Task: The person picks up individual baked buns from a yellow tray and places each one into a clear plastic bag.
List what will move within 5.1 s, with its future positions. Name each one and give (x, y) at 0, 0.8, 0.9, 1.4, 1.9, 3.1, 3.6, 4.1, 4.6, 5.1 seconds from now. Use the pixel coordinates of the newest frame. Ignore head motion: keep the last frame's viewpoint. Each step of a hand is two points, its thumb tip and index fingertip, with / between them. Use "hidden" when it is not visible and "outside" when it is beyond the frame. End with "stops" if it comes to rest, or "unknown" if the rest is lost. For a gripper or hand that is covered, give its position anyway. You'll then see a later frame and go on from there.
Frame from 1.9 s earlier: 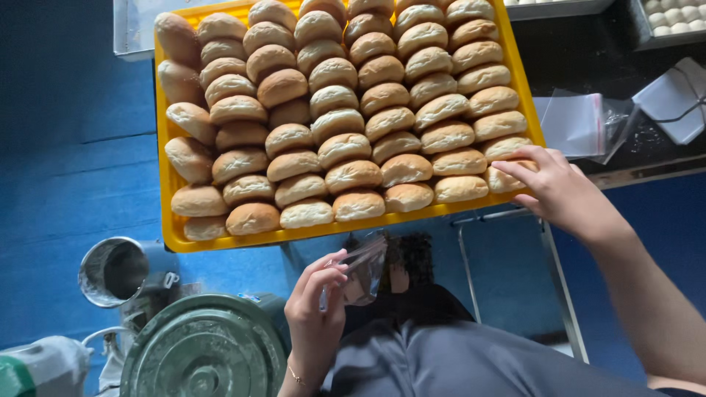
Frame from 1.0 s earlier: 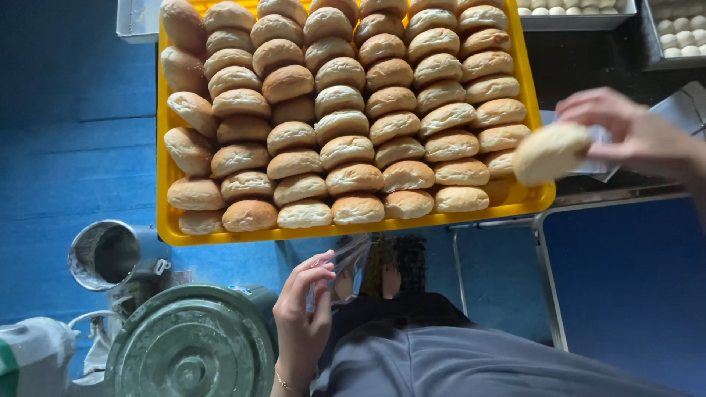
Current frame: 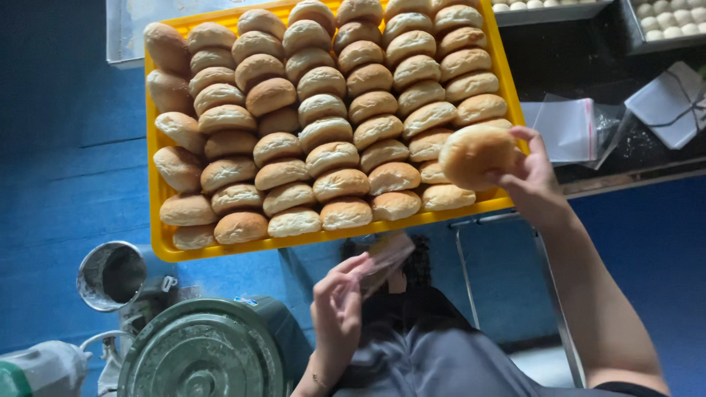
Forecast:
golden baked bun: (478, 157) (476, 297) (476, 292) (490, 295) (461, 278) (416, 240) (394, 238) (422, 263) (444, 276) (450, 277)
clear plastic bag: (381, 262) (443, 246) (446, 249) (461, 260) (445, 253) (415, 251) (404, 257) (430, 266) (449, 266) (456, 265)
left hand: (358, 291)/(349, 286) (452, 292)/(476, 276) (451, 292)/(483, 283) (465, 362)/(485, 367) (468, 310)/(438, 238) (430, 284)/(404, 244) (373, 256)/(394, 235) (379, 279)/(385, 249) (381, 314)/(412, 283) (395, 259)/(392, 253)
right hand: (493, 184)/(511, 140) (497, 307)/(476, 287) (495, 302)/(477, 286) (516, 323)/(512, 289) (477, 316)/(462, 277) (449, 270)/(425, 277) (498, 253)/(485, 246) (486, 275)/(471, 266) (491, 247)/(494, 239) (507, 251)/(533, 236)

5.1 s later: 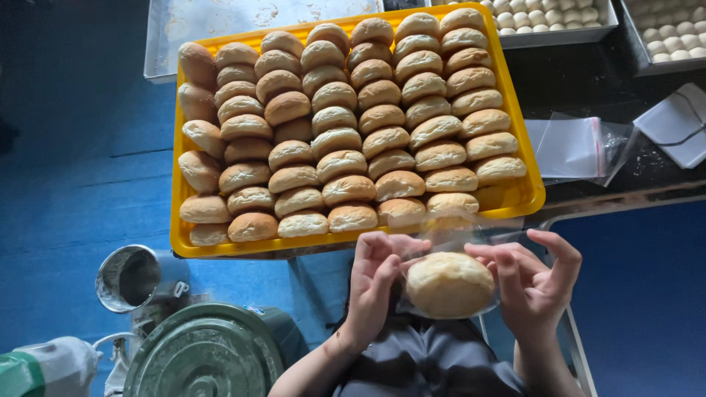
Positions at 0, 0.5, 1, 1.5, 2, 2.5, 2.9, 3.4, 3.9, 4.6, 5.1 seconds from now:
golden baked bun: (449, 285) (429, 287) (414, 305) (458, 255) (540, 214) (548, 213) (548, 226) (543, 248) (552, 248) (567, 207) (594, 274)
clear plastic bag: (455, 271) (433, 273) (418, 307) (471, 244) (548, 203) (544, 204) (548, 216) (542, 241) (552, 244) (569, 208) (599, 274)
thin adhesive backing strip: hidden hidden hidden (582, 180) (524, 115) (532, 109) stops
left hand: (396, 263)/(393, 257) (402, 262)/(394, 253) (410, 294)/(410, 264) (438, 278)/(433, 277) (512, 220)/(508, 215) (500, 197)/(493, 200) (498, 205)/(487, 207) (494, 233)/(515, 234) (492, 227)/(499, 244) (540, 222)/(533, 231) (588, 317)/(598, 325)
right hand: (505, 259)/(530, 246) (477, 260)/(475, 245) (422, 279)/(418, 265) (648, 153)/(648, 158) (539, 108)/(541, 99) (612, 184)/(582, 185) (597, 199)/(591, 203) (591, 222)/(587, 223) (644, 238)/(600, 243) (582, 225)/(612, 189) (610, 286)/(576, 283)

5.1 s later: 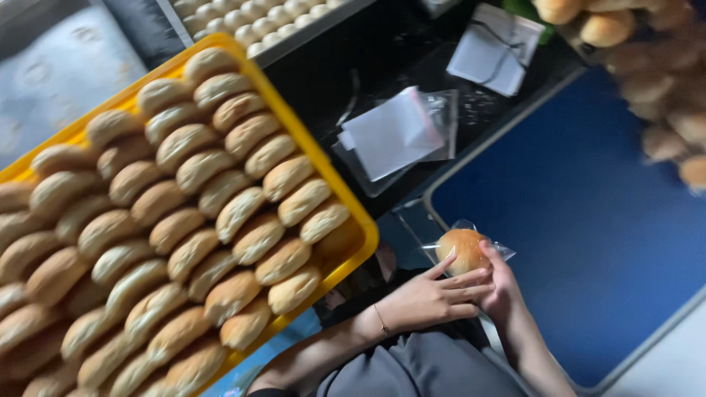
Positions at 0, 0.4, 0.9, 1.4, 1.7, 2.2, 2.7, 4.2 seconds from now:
golden baked bun: (463, 251) (496, 213) (500, 186) (553, 117) (571, 111) stops
clear plastic bag: (467, 249) (499, 216) (498, 189) (554, 117) (571, 112) stops
clear plastic bag: hidden hidden hidden hidden hidden hidden (436, 114) (312, 137)
left hand: (464, 313)/(474, 317) (428, 282)/(439, 281) (420, 298)/(427, 279) (366, 318)/(357, 299) (335, 356)/(334, 342) (304, 371)/(302, 347) outside/(249, 381) (312, 166)/(288, 139)
right hand: (484, 248)/(461, 254) (508, 216)/(508, 207) (503, 202)/(508, 177) (545, 126)/(550, 99) (474, 98)/(473, 93) (416, 127)/(436, 105) (444, 101)/(451, 97) (376, 152)/(368, 122)

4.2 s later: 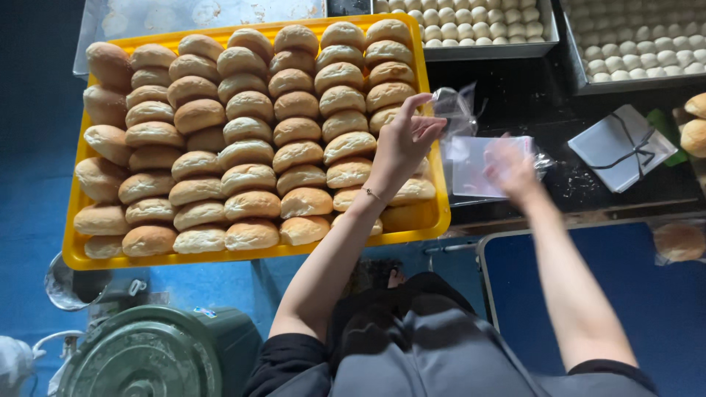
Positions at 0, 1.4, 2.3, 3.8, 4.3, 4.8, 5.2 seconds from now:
golden baked bun: (413, 191) (413, 191) (413, 191) (396, 166) (371, 198) (364, 189) (323, 217)
clear plastic bag: (455, 112) (408, 158) (276, 139) (274, 121) (335, 158) (338, 143) (323, 165)
left hand: (439, 136)/(434, 104) (411, 177)/(400, 166) (239, 158)/(249, 153) (256, 160)/(260, 133) (329, 196)/(347, 169) (338, 250)/(330, 235) (302, 220)/(303, 157)
right hand: (482, 164)/(490, 137) (433, 192)/(451, 159) (408, 192)/(406, 167) (384, 186)/(414, 141) (395, 197)/(399, 178) (385, 209)/(395, 192) (343, 242)/(368, 206)

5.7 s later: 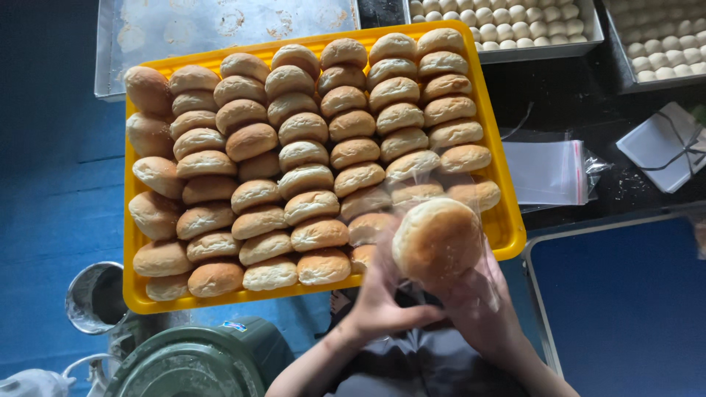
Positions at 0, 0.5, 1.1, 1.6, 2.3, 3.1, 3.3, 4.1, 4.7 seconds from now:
golden baked bun: (437, 241) (427, 239) (403, 204) (451, 257) (490, 275) (504, 299) (512, 304) (526, 269) (534, 253)
clear plastic bag: (437, 226) (429, 243) (409, 225) (453, 270) (492, 256) (516, 282) (524, 286) (537, 252) (545, 242)
thin adhesive backing strip: hidden hidden hidden hidden hidden hidden hidden (532, 212) (540, 180)
left hand: (435, 311)/(404, 227) (426, 302)/(391, 201) (389, 226)/(395, 212) (414, 238)/(432, 227) (426, 245)/(425, 251) (486, 265)/(474, 237) (498, 272)/(491, 241) (520, 267)/(513, 244) (527, 259)/(512, 244)
right hand: (460, 278)/(448, 238) (454, 277)/(444, 220) (494, 292)/(506, 248) (500, 291)/(489, 284) (561, 247)/(591, 237) (495, 246)/(504, 235) (512, 253)/(505, 241) (543, 257)/(549, 234) (597, 137)/(580, 147)

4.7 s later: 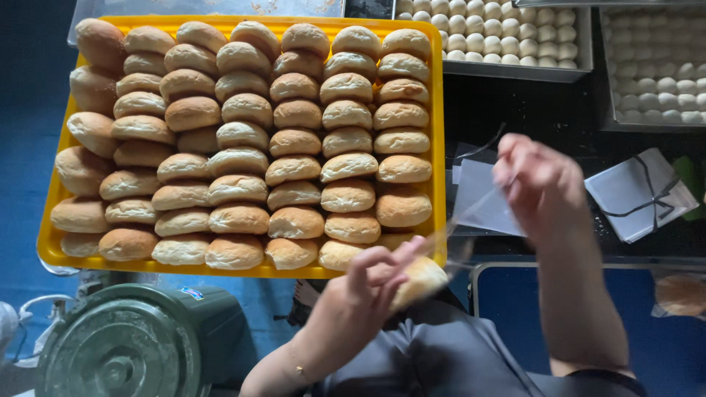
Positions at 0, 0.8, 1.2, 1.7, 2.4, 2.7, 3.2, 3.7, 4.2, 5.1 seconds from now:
golden baked bun: (417, 282) (357, 280) (345, 297) (260, 329) (242, 341) (244, 362) (236, 351) (300, 314) (458, 310) hidden
clear plastic bag: (428, 273) (364, 259) (351, 276) (264, 314) (247, 332) (246, 354) (237, 348) (305, 310) (467, 315) hidden
thin adhesive backing strip: (472, 207) (495, 170) (501, 160) stops
left hand: (408, 287)/(395, 269) (328, 282)/(316, 279) (303, 281)/(293, 283) (210, 304)/(203, 304) (167, 322)/(199, 312) (159, 347)/(190, 365) (141, 350)/(162, 346) (247, 318)/(222, 317) (428, 361)/(437, 371) (365, 335)/(372, 327)
right hand: (522, 172)/(508, 180) (505, 173)/(523, 143) (438, 252)/(423, 242) (322, 316)/(323, 294) (323, 305)/(324, 293) (332, 334)/(323, 332) (333, 341)/(325, 329) (371, 312)/(390, 294) (487, 364)/(458, 322) (682, 332)/(692, 329)

